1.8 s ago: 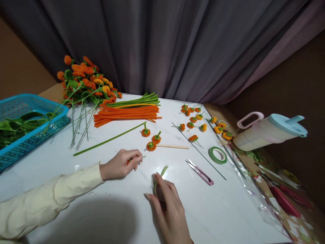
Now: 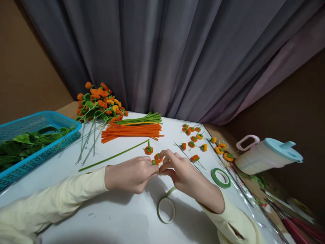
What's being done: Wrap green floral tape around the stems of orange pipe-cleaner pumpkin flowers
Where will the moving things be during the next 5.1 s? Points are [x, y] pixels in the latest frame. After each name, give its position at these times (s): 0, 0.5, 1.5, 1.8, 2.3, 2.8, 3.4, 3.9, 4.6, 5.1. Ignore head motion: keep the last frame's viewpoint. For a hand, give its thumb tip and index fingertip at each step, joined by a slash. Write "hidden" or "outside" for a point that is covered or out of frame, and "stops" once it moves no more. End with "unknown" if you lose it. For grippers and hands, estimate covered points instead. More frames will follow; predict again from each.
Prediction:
orange pipe-cleaner pumpkin flower: hidden [148, 171] hidden hidden [147, 164] [154, 163] [163, 160] [220, 126] [211, 137] [206, 144]
left hand: [154, 174]/[150, 181] [152, 170]/[152, 177] [155, 170]/[152, 172] [151, 173]/[147, 181] [155, 171]/[155, 169] unknown
right hand: [169, 169]/[159, 166] [170, 166]/[153, 163] [162, 175]/[159, 155] [162, 170]/[151, 163] [171, 173]/[156, 163] [163, 176]/[150, 172] [189, 151]/[175, 153] [245, 138]/[237, 123] [219, 140]/[213, 132] [217, 140]/[214, 123]

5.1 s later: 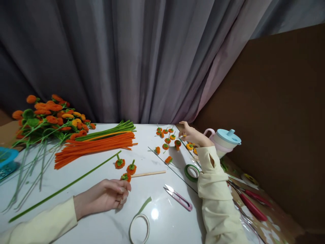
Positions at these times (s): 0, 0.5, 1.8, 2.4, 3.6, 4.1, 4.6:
thin green floral tape roll: [140, 229] [140, 229] [145, 222] [127, 206] [133, 206] stops
orange pipe-cleaner pumpkin flower: [120, 163] [120, 163] [120, 163] [121, 165] [115, 194] [114, 194] [117, 199]
left hand: [121, 193]/[129, 190] [121, 193]/[128, 190] [109, 175]/[108, 170] [120, 167]/[121, 167] [116, 203]/[128, 190] [119, 202]/[121, 188] [121, 209]/[124, 194]

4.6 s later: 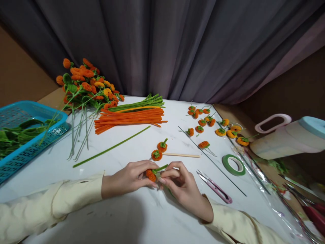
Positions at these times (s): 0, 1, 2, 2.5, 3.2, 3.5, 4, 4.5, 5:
orange pipe-cleaner pumpkin flower: [151, 175] [156, 182] [156, 182] [157, 183] [157, 184] [158, 184] [157, 184] [154, 178] [156, 174]
left hand: [157, 186]/[159, 172] [152, 180]/[161, 178] [149, 180]/[161, 176] [151, 182]/[161, 178] [149, 182]/[159, 184] [146, 178]/[162, 182] [144, 177]/[159, 181] [146, 175]/[160, 179] [152, 176]/[159, 164]
right hand: [162, 178]/[167, 173] [163, 175]/[164, 170] [162, 176]/[162, 173] [163, 177]/[163, 170] [161, 178]/[161, 174] [162, 178]/[163, 177] [164, 178]/[163, 167] [165, 176]/[168, 167] [166, 173]/[166, 174]

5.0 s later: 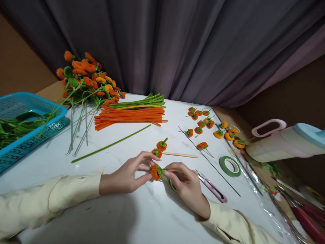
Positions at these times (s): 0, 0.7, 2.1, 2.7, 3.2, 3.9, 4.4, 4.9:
thin green floral tape roll: [175, 184] [171, 182] [171, 185] [171, 185] [171, 188] [173, 188] [172, 189] [173, 192]
orange pipe-cleaner pumpkin flower: [156, 172] [153, 171] [153, 178] [153, 179] [154, 177] [156, 180] stops
left hand: [151, 174]/[159, 162] [155, 177]/[159, 169] [149, 174]/[161, 173] [148, 175]/[161, 175] [154, 181]/[159, 181] [157, 185]/[162, 183] [162, 173]/[159, 176] [161, 173]/[157, 177]
right hand: [166, 172]/[166, 172] [166, 173]/[166, 163] [163, 178]/[162, 175] [162, 175]/[166, 163] [163, 175]/[166, 165] [164, 176]/[164, 163] [163, 178]/[164, 167] [160, 181]/[164, 179]

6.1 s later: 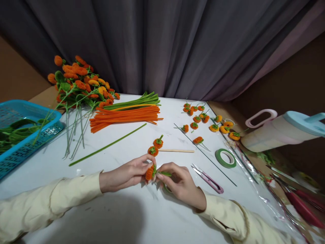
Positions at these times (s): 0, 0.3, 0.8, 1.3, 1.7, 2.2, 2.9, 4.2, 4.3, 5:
left hand: [155, 166]/[155, 166] [156, 175]/[155, 169] [153, 178]/[155, 172] [151, 173]/[155, 177] [148, 171]/[156, 172] [147, 173]/[155, 165] [145, 173]/[158, 170] [150, 178]/[156, 173] [150, 178]/[158, 175] [149, 177]/[160, 174]
right hand: [158, 176]/[158, 176] [159, 174]/[161, 170] [162, 171]/[163, 166] [163, 168]/[161, 169] [164, 167]/[157, 169] [161, 168]/[158, 162] [157, 168]/[159, 169] [157, 172]/[160, 175] [157, 172]/[160, 174] [159, 170]/[160, 165]

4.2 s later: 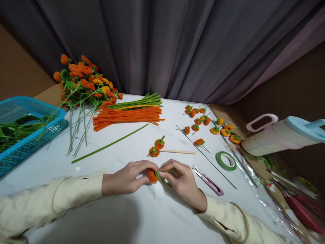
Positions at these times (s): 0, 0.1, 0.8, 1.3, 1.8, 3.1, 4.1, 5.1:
orange pipe-cleaner pumpkin flower: [152, 176] [152, 177] [154, 176] [154, 179] [154, 182] [155, 182] [152, 177] [152, 178]
left hand: [152, 178]/[158, 172] [152, 178]/[160, 175] [151, 176]/[162, 174] [151, 177]/[158, 178] [150, 180]/[157, 180] [152, 184]/[161, 178] [153, 173]/[154, 177] [158, 176]/[153, 180]
right hand: [159, 171]/[162, 175] [159, 172]/[162, 174] [161, 170]/[161, 165] [159, 174]/[160, 162] [159, 175]/[160, 159] [160, 175]/[161, 166] [159, 176]/[159, 169] [164, 184]/[156, 183]

